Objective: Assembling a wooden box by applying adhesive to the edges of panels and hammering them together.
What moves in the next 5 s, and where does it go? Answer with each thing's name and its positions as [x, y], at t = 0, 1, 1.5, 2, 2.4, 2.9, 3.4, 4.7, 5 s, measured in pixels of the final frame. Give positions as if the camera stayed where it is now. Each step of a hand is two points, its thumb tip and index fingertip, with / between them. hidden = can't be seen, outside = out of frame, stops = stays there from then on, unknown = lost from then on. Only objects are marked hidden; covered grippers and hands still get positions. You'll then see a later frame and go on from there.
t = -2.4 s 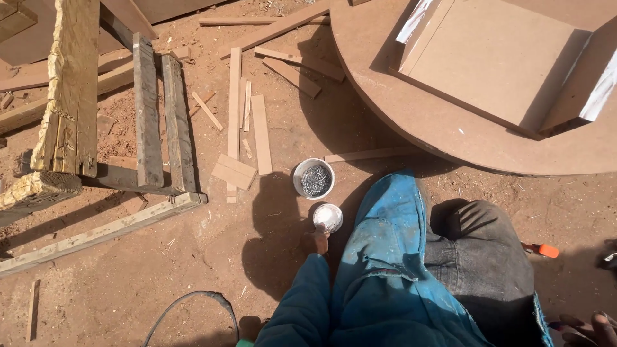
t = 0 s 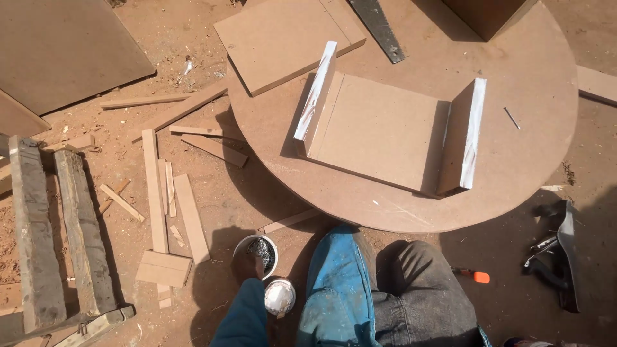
flat rectangular MDF panel: [287, 37] [296, 54] [237, 2] [496, 317] [450, 197] [410, 105] [400, 107] [424, 111] [426, 112]
U-shaped MDF box assembly with glued edges: [383, 130] [383, 130] [383, 130] [383, 130] [383, 130] [383, 130] [383, 130] [402, 173] [402, 174]
left hand: [251, 252]/[254, 249] [239, 45]/[233, 62] outside outside [321, 222]/[333, 186] [303, 115]/[315, 94] [297, 119]/[307, 100] [335, 166]/[322, 140] [335, 167]/[320, 143]

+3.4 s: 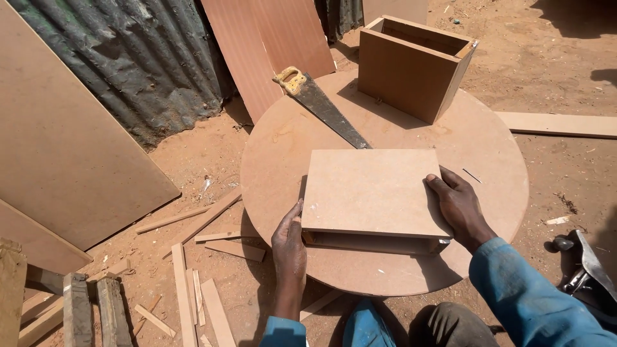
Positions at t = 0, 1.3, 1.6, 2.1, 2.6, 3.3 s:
flat rectangular MDF panel: [374, 191] [391, 191] [393, 192] [383, 194] stops
U-shaped MDF box assembly with glued edges: [374, 243] [408, 246] [403, 245] [382, 239] stops
left hand: [296, 220]/[301, 203] [333, 249]/[318, 230] [333, 250]/[317, 233] [320, 281]/[315, 272] outside outside
right hand: [430, 177]/[421, 171] [472, 232]/[472, 217] [474, 232]/[470, 219] [499, 269]/[486, 248] outside outside

